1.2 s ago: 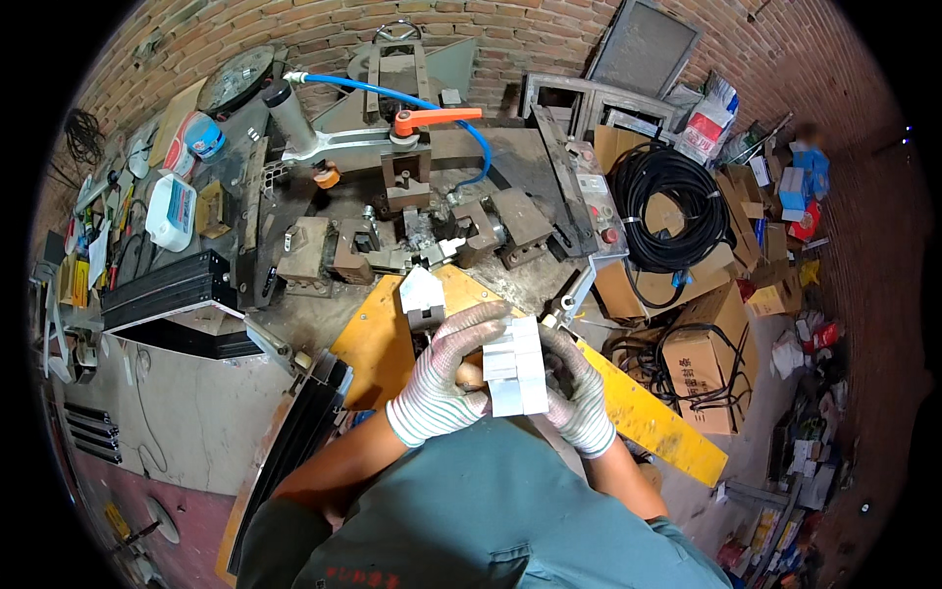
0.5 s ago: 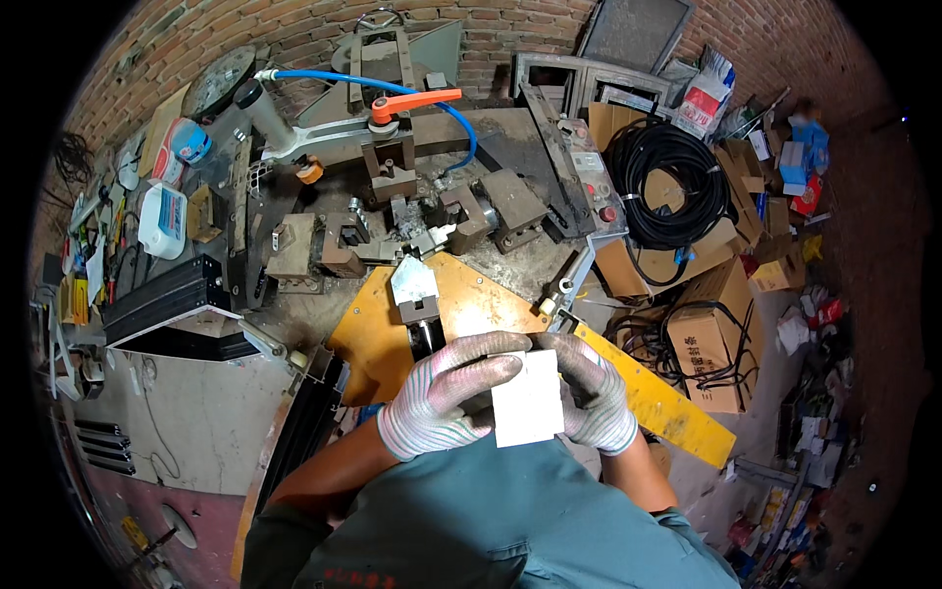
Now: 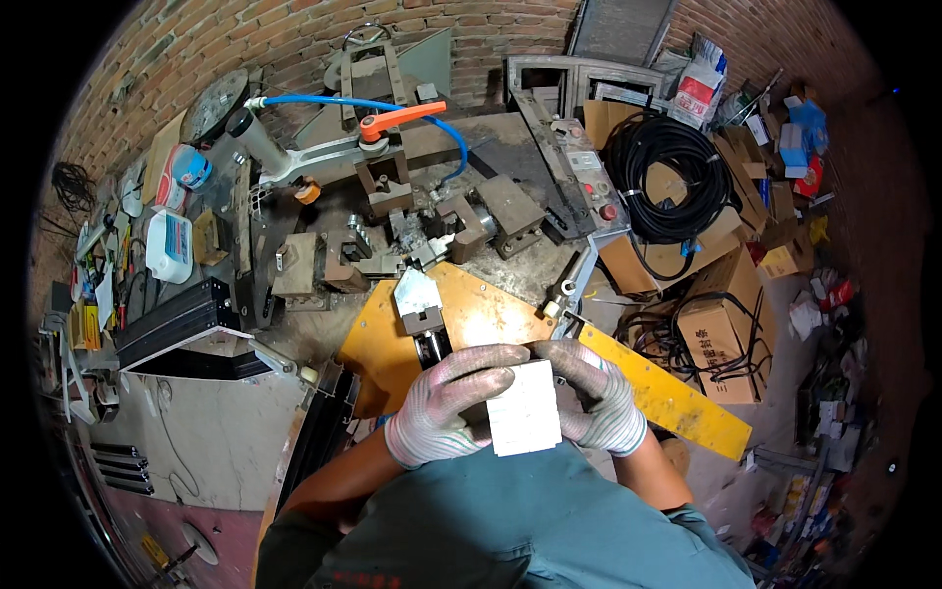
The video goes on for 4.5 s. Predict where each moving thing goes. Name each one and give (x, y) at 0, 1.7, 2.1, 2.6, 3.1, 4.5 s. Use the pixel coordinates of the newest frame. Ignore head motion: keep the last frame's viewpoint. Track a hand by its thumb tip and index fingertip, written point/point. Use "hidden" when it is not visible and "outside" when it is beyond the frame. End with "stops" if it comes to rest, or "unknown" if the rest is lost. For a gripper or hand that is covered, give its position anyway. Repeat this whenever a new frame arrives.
aluminium corner bracket: (540, 406) (486, 290) (400, 258) stops
aluminium corner bracket: (506, 411) (360, 320) (359, 336) (377, 340) (385, 338) (535, 152)
left hand: (524, 430)/(510, 374) (389, 329)/(354, 299) (379, 339)/(354, 310) (399, 348)/(374, 317) (408, 351)/(373, 314) (450, 463)/(411, 433)
right hand: (534, 413)/(536, 348) (490, 315)/(509, 278) (413, 279)/(423, 261) (425, 275)/(436, 269) (434, 281)/(446, 269) (535, 168)/(549, 148)

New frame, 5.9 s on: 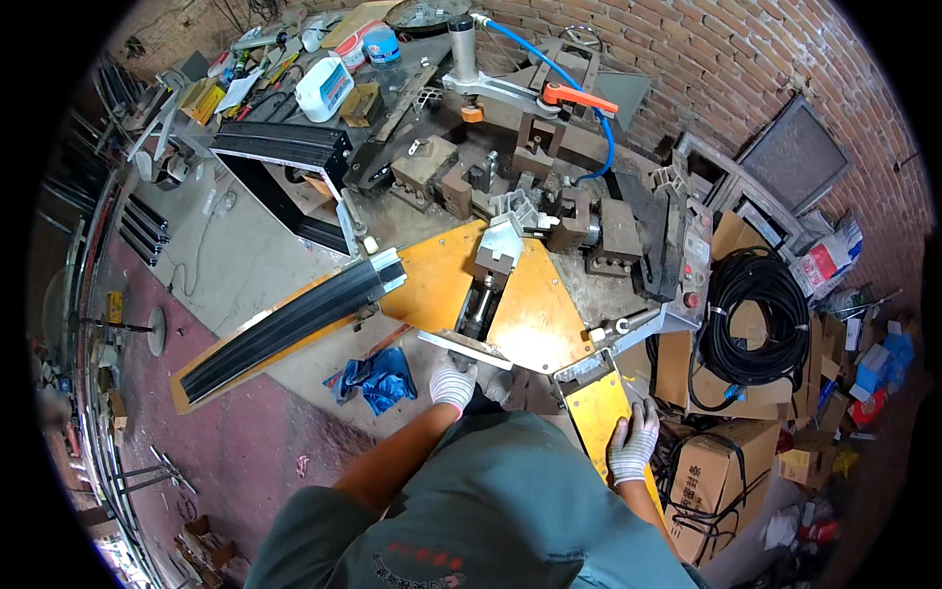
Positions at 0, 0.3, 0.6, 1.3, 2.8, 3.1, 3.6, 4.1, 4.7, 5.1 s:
left hand: (466, 365)/(453, 358) (474, 368)/(464, 360) (477, 368)/(473, 358) (467, 374)/(452, 354) (471, 366)/(460, 364) (472, 373)/(454, 353) (470, 370)/(470, 368) (467, 367)/(462, 359) (472, 370)/(474, 372) (476, 371)/(460, 363)

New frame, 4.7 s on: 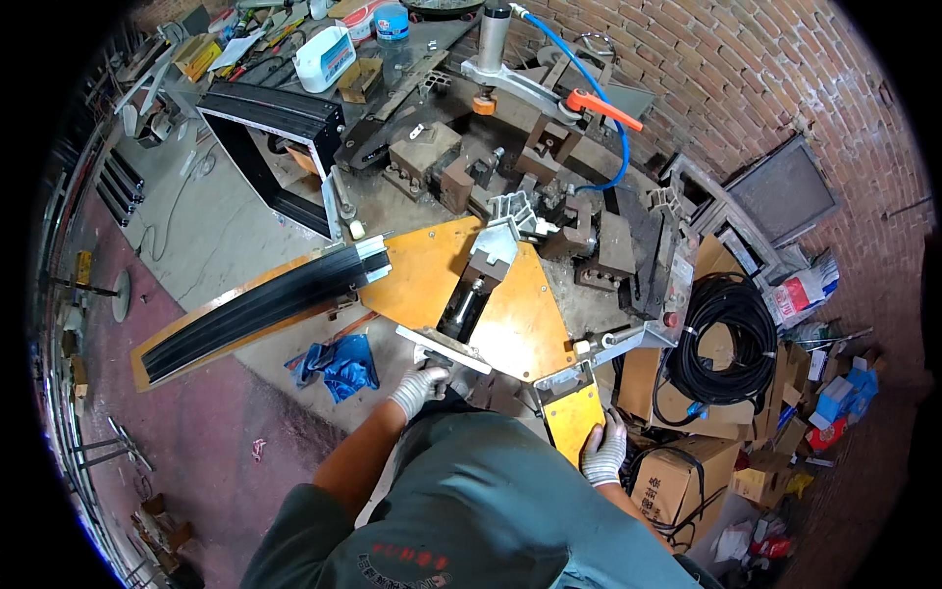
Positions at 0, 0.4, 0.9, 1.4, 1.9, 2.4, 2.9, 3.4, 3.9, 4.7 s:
metal adjusting screw knob: (436, 367) (437, 363) (435, 365) (433, 361) (433, 361) (429, 363) (423, 362) (416, 362) (423, 364) (423, 365)
left hand: (446, 369)/(447, 370) (450, 370)/(433, 359) (444, 372)/(446, 371) (447, 369)/(441, 368) (443, 372)/(439, 366) (441, 373)/(434, 362) (441, 372)/(435, 366) (434, 365)/(430, 361) (433, 370)/(432, 370) (431, 374)/(432, 370)

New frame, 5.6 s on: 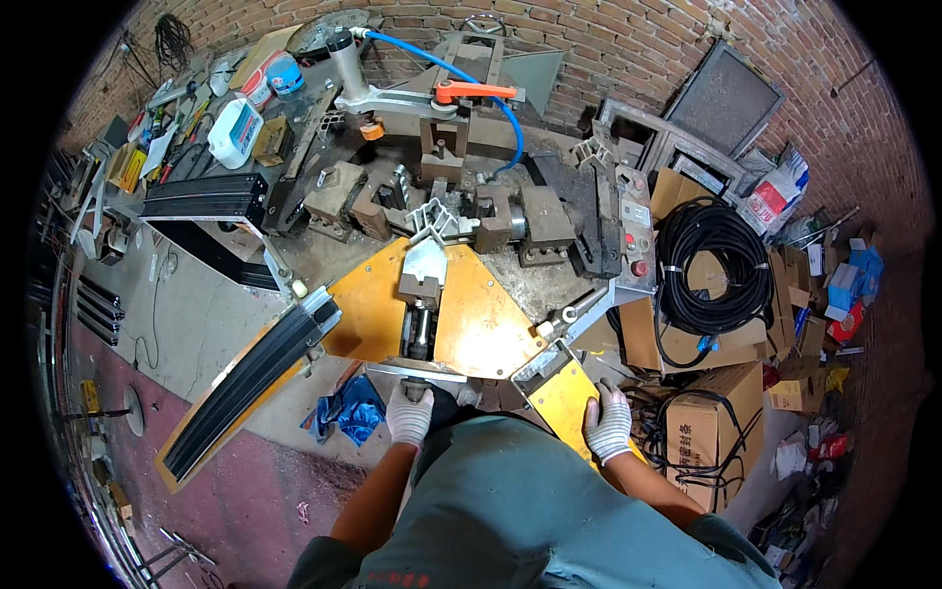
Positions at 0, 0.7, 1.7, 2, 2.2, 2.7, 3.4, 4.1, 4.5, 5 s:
left hand: (426, 391)/(415, 383) (423, 390)/(427, 388) (433, 388)/(422, 383) (431, 384)/(432, 390) stops

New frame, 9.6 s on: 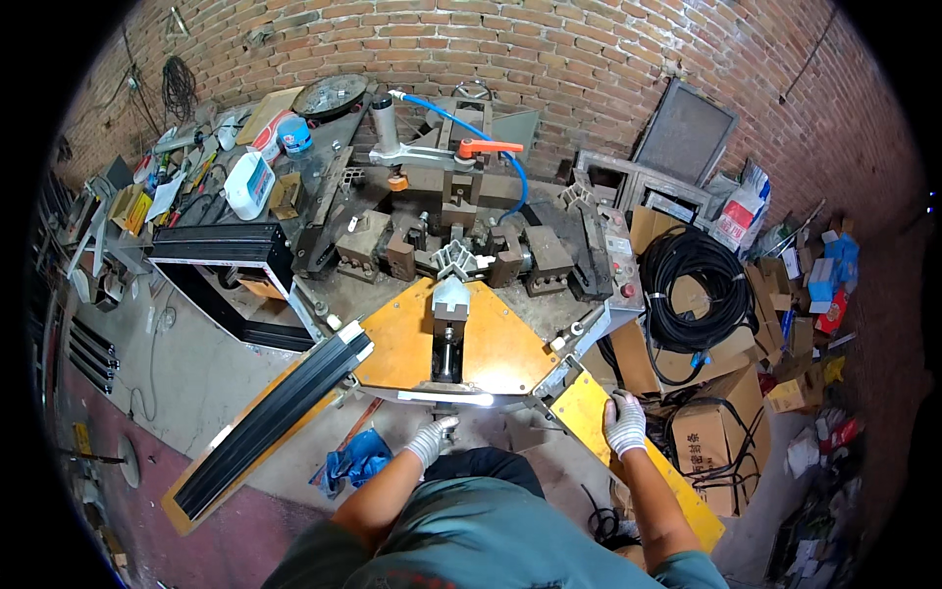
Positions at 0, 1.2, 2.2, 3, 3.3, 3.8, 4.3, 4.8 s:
left hand: (457, 418)/(454, 415) (460, 424)/(458, 418) (457, 413)/(446, 405) (449, 415)/(441, 403) (451, 421)/(448, 409) (450, 420)/(431, 399) (447, 415)/(439, 404) (443, 418)/(430, 407)

